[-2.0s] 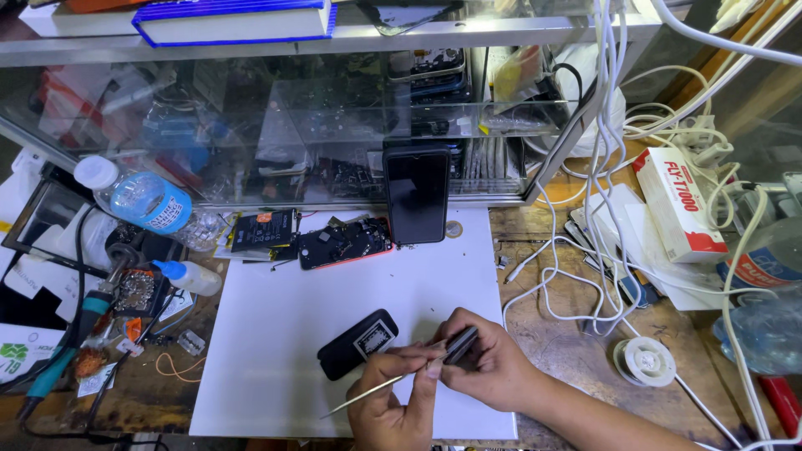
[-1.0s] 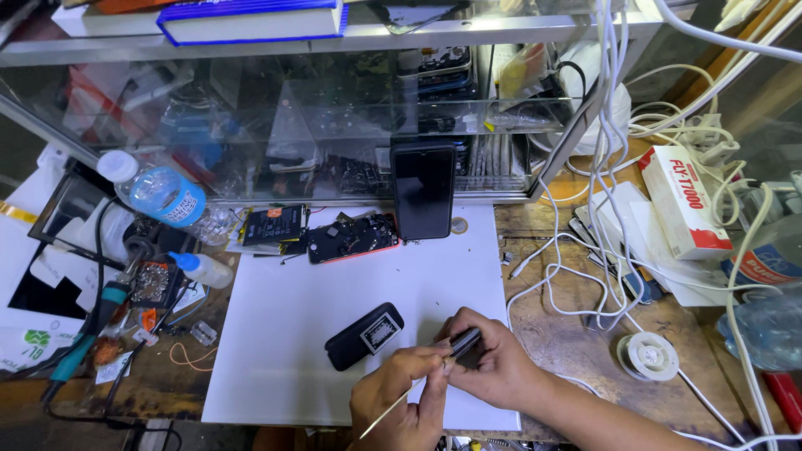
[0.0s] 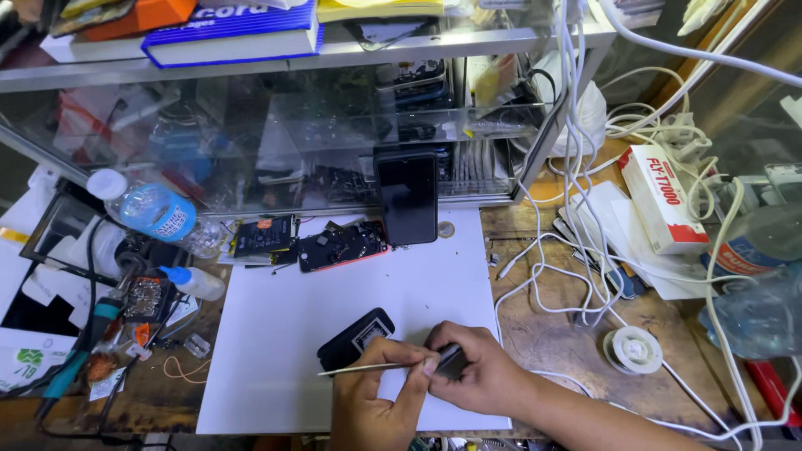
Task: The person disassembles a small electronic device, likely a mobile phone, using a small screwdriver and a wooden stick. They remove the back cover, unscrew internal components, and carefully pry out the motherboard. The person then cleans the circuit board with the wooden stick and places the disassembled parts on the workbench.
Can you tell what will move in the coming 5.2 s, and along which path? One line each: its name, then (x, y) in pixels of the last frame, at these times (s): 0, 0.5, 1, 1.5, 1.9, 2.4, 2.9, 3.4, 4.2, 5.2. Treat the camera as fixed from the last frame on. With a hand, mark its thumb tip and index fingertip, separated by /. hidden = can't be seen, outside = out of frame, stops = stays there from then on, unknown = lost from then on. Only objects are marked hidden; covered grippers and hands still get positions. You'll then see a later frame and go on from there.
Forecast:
small phone body with green circuit board: (451, 361) (452, 364) (450, 361) (445, 373) (439, 382) (438, 357) (434, 327) (434, 327) (441, 325) (458, 291)
grey phone inner frame: hidden hidden hidden hidden hidden (433, 357) (425, 327) (427, 326) (429, 326) (368, 319)
thin metal pry tool: (370, 367) (381, 415) (414, 437) (375, 363) (385, 372) (397, 382) (409, 392) (408, 401) (422, 409) (303, 360)
left hand: (429, 360)/(420, 363) (440, 369)/(429, 366) (438, 381)/(436, 378) (427, 368)/(418, 368) (405, 380)/(419, 360) (441, 411)/(426, 371) (443, 384)/(427, 353) (439, 382)/(425, 352) (433, 380)/(423, 348) (337, 337)/(347, 325)
right hand: (425, 378)/(441, 359) (427, 389)/(436, 360) (427, 380)/(436, 357) (422, 384)/(431, 362) (425, 395)/(413, 337) (437, 362)/(420, 310) (447, 375)/(430, 286) (445, 373)/(426, 280) (457, 368)/(431, 279) (479, 308)/(449, 262)

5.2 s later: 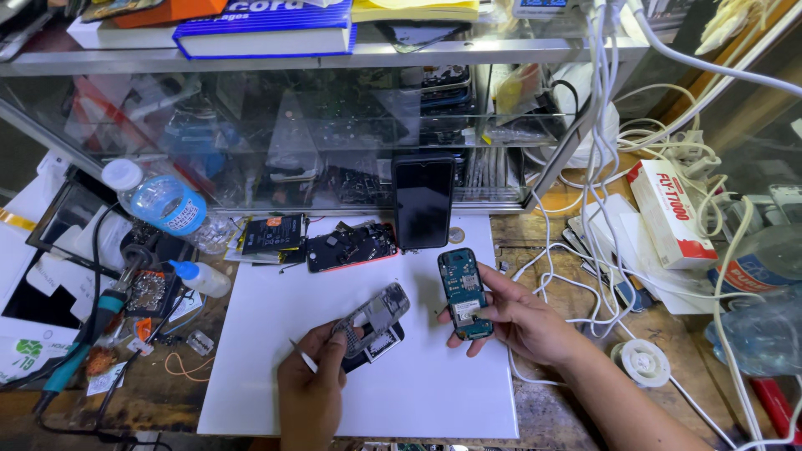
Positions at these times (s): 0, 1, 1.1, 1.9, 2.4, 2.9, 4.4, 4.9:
small phone body with green circuit board: (465, 294) (470, 294) (470, 295) (476, 296) (474, 300) (473, 299) (465, 327) (464, 331)
thin metal pry tool: (306, 358) hidden hidden (412, 377) (415, 384) (416, 388) (417, 378) (416, 379)
left hand: (341, 336)/(351, 325) (363, 356)/(355, 341) (388, 367)/(384, 355) (421, 374)/(413, 362) (423, 376)/(415, 362) (424, 376)/(416, 361) (461, 383)/(443, 347) (451, 369)/(440, 351)
right hand: (486, 312)/(456, 265) (496, 288)/(454, 269) (496, 286)/(454, 271) (503, 284)/(460, 274) (502, 287)/(457, 278) (501, 287)/(457, 279) (468, 343)/(441, 310) (475, 343)/(441, 310)

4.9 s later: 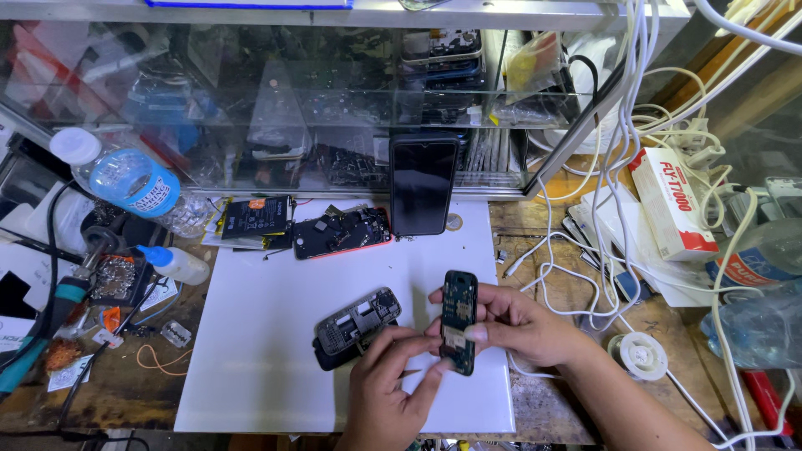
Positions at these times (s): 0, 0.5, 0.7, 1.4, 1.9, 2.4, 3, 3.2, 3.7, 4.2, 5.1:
small phone body with green circuit board: (459, 322) (455, 325) (453, 328) (449, 326) (459, 295) (475, 300) (453, 332) (449, 339) (448, 342) stops
thin metal pry tool: (407, 372) (410, 376) (412, 376) (433, 390) (408, 379) (358, 392) (352, 367) (354, 358) (358, 376) (363, 376) (371, 369)
left hand: (444, 361)/(433, 343) (446, 376)/(434, 342) (447, 377)/(433, 339) (446, 380)/(432, 329) (431, 352)/(423, 335) (365, 358)/(398, 356) (382, 343)/(384, 331) (387, 347)/(391, 332) (393, 360)/(387, 351) (396, 364)/(390, 358) (399, 362)/(395, 356)
right hand: (470, 336)/(434, 299) (462, 347)/(435, 302) (460, 352)/(439, 311) (457, 356)/(432, 309) (469, 307)/(445, 283) (465, 309)/(469, 292) (452, 346)/(446, 331) (449, 351)/(439, 334) (450, 354)/(435, 340) stops

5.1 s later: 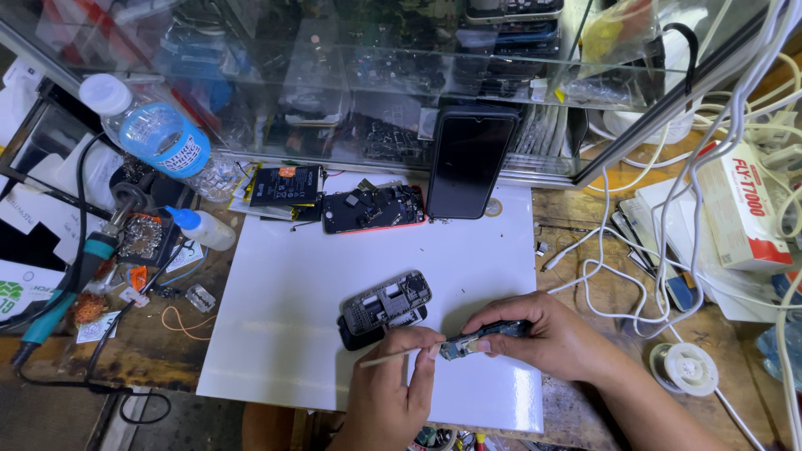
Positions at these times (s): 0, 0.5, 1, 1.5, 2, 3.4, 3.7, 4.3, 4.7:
thin metal pry tool: (399, 355) (396, 339) (401, 360) (392, 358) (431, 363) (416, 356) (422, 355) stops
left hand: (428, 350)/(425, 343) (429, 349)/(427, 341) (434, 359)/(433, 348) (430, 354)/(433, 348) (444, 379)/(437, 339) (459, 378)/(435, 337) (460, 381)/(439, 342) (456, 381)/(436, 346) (456, 386)/(435, 351)
right hand: (481, 348)/(469, 334) (483, 355)/(471, 341) (485, 343)/(472, 340) (483, 336)/(471, 336) (494, 305)/(480, 320) (486, 361)/(472, 309) (490, 360)/(473, 308) (479, 376)/(468, 310) (476, 379)/(468, 316)

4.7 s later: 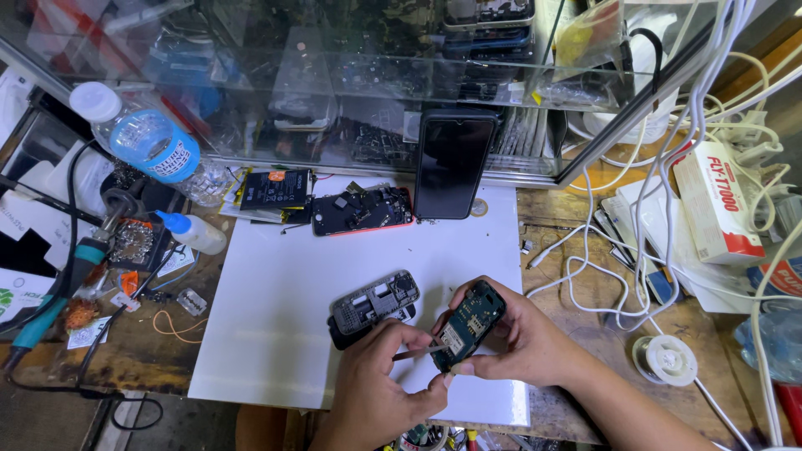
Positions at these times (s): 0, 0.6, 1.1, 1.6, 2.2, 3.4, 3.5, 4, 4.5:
small phone body with green circuit board: (467, 326) (462, 308) (457, 324) (453, 360) (451, 371) (454, 380) (456, 380) (453, 373) (452, 373)
thin metal pry tool: (414, 353) (440, 373) (439, 401) (332, 377) (375, 366) (407, 390) (405, 389) (417, 432) (420, 448)
left hand: (443, 379)/(422, 345) (446, 370)/(427, 345) (432, 389)/(448, 363) (325, 363)/(360, 345) (417, 371)/(412, 359) (438, 386)/(433, 376) (438, 386)/(433, 376) (447, 417)/(443, 403) (450, 431)/(448, 411)
right hand: (462, 371)/(453, 311) (457, 347)/(452, 268) (460, 384)/(442, 280) (468, 389)/(453, 340) (473, 411)/(464, 341) (495, 395)/(494, 366) (490, 409)/(492, 365) (492, 412)/(491, 361) (488, 408)/(489, 359)

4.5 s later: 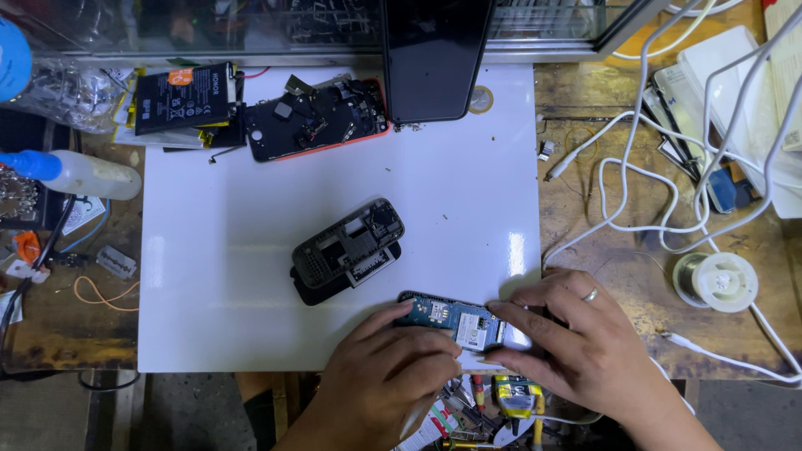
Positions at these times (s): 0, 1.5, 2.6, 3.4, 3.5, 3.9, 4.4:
small phone body with green circuit board: (451, 322) (447, 326) (455, 337) (464, 332) stops
thin metal pry tool: (416, 411) (436, 425) (348, 383) (369, 348) (368, 347) (371, 343) (390, 357)
left hand: (450, 386)/(447, 369) (456, 402)/(448, 391) (396, 353)/(388, 342) (406, 334)/(398, 323) (405, 335)/(400, 321) (405, 330)/(402, 321) (415, 338)/(408, 323)
right hand: (496, 359)/(498, 306) (497, 365)/(500, 314) (497, 367)/(500, 309) (506, 358)/(516, 314) (504, 357)/(515, 311) stops

